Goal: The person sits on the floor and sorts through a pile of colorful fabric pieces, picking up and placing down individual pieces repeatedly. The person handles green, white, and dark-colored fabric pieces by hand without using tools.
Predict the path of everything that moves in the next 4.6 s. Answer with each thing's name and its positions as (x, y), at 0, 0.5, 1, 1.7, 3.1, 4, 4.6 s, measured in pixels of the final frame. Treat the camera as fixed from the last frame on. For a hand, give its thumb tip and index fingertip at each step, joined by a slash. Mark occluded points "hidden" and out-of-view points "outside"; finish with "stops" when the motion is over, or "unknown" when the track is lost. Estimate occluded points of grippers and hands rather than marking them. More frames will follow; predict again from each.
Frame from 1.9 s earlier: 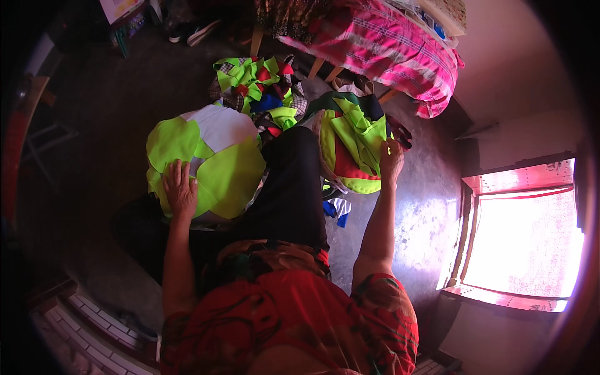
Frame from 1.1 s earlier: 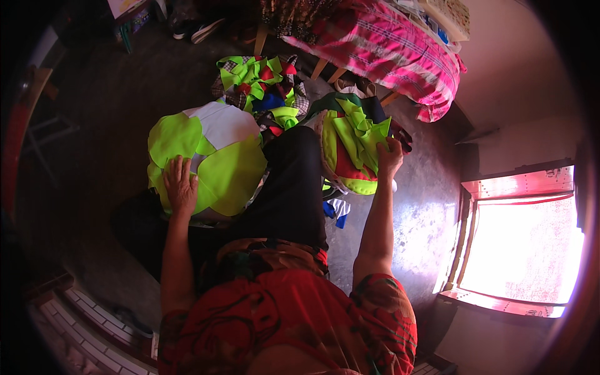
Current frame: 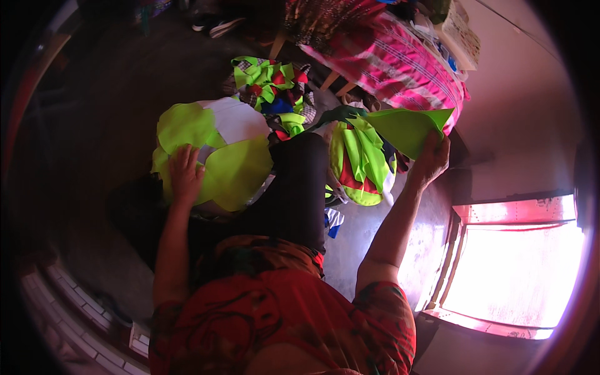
neon green fabric piece: (409, 128) (237, 173) (226, 182) (210, 179) (194, 186) stops
neon green fabric piece: hidden (269, 133) (248, 155) (289, 145) (244, 157) (211, 141) (215, 137)
left hand: (201, 169)/(196, 149) (200, 165)/(193, 149) (218, 180)/(219, 174) (202, 182)/(204, 173) (254, 181)/(239, 151) (197, 146)/(187, 137) (201, 153)/(192, 134)
right hand: (434, 130)/(434, 127) (271, 146)/(262, 141) (252, 156)/(245, 157) (308, 133)/(301, 125) (263, 146)/(245, 145) (289, 135)/(272, 139) (280, 138)/(268, 140)

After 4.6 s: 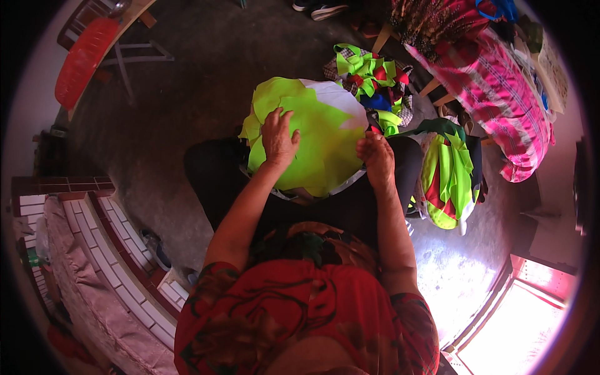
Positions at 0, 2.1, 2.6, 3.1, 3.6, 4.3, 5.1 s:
neon green fabric piece: hidden (462, 158) (459, 161) (459, 161) (461, 165) (437, 156) (375, 153)
small neon green fabric piece: hidden hidden hidden hidden hidden (445, 118) (363, 120)
left hand: (295, 131)/(290, 109) (313, 139)/(308, 116) (313, 140)/(308, 117) (311, 141)/(308, 118) (312, 139)/(309, 116) (315, 137)/(306, 109) (357, 171)/(362, 151)
right hand: (379, 135)/(366, 134) (405, 153)/(401, 149) (450, 170)/(474, 164) (457, 174)/(463, 172) (465, 179)/(465, 176) (445, 145)/(435, 133) (375, 139)/(369, 133)

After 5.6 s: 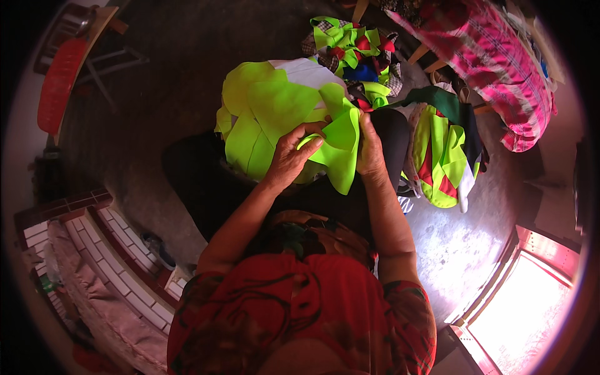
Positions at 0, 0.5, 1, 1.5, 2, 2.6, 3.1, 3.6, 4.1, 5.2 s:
neon green fabric piece: (337, 145) (307, 142) (169, 91) (251, 114) (265, 116) (265, 116) (265, 116) hidden hidden hidden
small neon green fabric piece: (334, 97) (352, 109) (360, 104) (355, 109) (346, 115) (322, 135) (306, 77) (289, 79) (296, 77) (296, 77)
left hand: (322, 140)/(325, 132) (275, 125)/(285, 109) (155, 90)/(156, 81) (266, 141)/(269, 136) (275, 148)/(271, 139) (309, 149)/(309, 142) (311, 81)/(312, 79) (274, 89)/(268, 82) (294, 115)/(287, 96) (299, 115)/(291, 95)
right hand: (362, 114)/(341, 107) (367, 115)/(354, 103) (373, 112)/(360, 100) (374, 112)/(359, 100) (365, 112)/(347, 100) (338, 121)/(328, 116) (351, 120)/(351, 111) (341, 122)/(338, 116) (341, 121)/(337, 117) (457, 163)/(458, 158)

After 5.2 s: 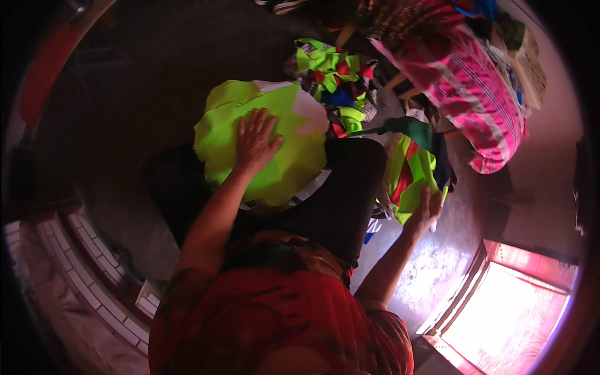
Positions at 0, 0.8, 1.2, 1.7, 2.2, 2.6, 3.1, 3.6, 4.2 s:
neon green fabric piece: (419, 183) (302, 107) (291, 92) (295, 112) (290, 112) stops
neon green fabric piece: (426, 178) (426, 178) (426, 178) (426, 178) (426, 178) (426, 178) (426, 178) (425, 171) (305, 156)
right hand: (428, 187)/(429, 182) (317, 109)/(319, 100) (296, 91)/(300, 71) (319, 123)/(324, 104) (311, 120)/(323, 105) (278, 129)/(290, 108) (401, 140)/(404, 135) (410, 179)/(418, 187) (339, 142)/(341, 132)

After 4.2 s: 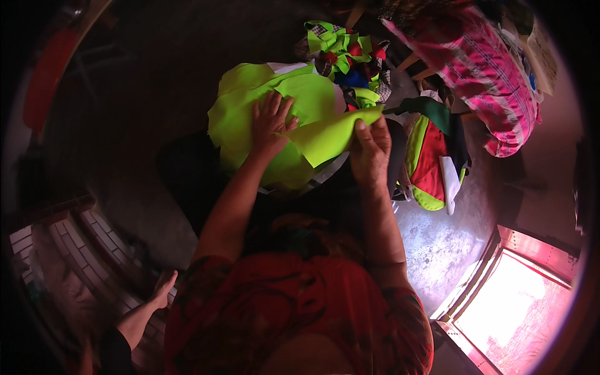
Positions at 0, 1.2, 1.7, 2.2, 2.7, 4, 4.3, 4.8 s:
neon green fabric piece: (330, 136) (313, 144) stops
left hand: (296, 119)/(289, 98) (301, 153)/(307, 123) (288, 137)/(291, 114) (272, 132)/(278, 110) (281, 132)/(272, 110) (284, 134)/(286, 114) unknown
right hand: (361, 122)/(362, 112) (323, 145)/(337, 124) (324, 147)/(337, 123) (324, 144)/(340, 121) (298, 142)/(311, 116) (458, 188)/(471, 188) (444, 186)/(453, 194) (454, 195)/(455, 198)

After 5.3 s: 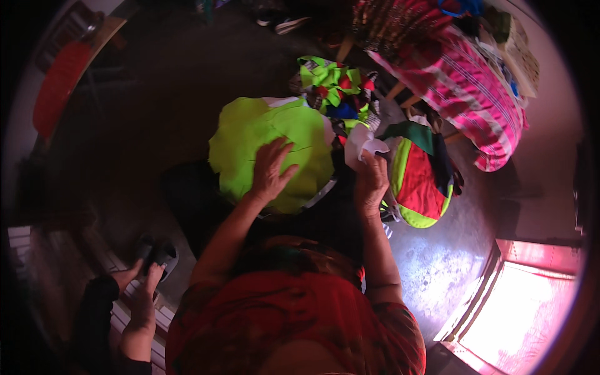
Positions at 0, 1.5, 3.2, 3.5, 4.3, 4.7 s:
white fabric piece: (363, 145) (281, 138) (257, 131) (261, 122) stops
dark navy fabric piece: (442, 161) (442, 161) (442, 161) (442, 161) (441, 164) (463, 174)
left hand: (298, 167)/(290, 144) (258, 126)/(259, 119) (236, 118)/(226, 106) (267, 139)/(264, 120) (267, 144)/(266, 124) (272, 142)/(267, 123)
right hand: (360, 163)/(362, 151) (305, 178)/(303, 167) (290, 187)/(289, 179) (291, 183)/(290, 174) (435, 180)/(441, 187) (487, 191)/(487, 190)

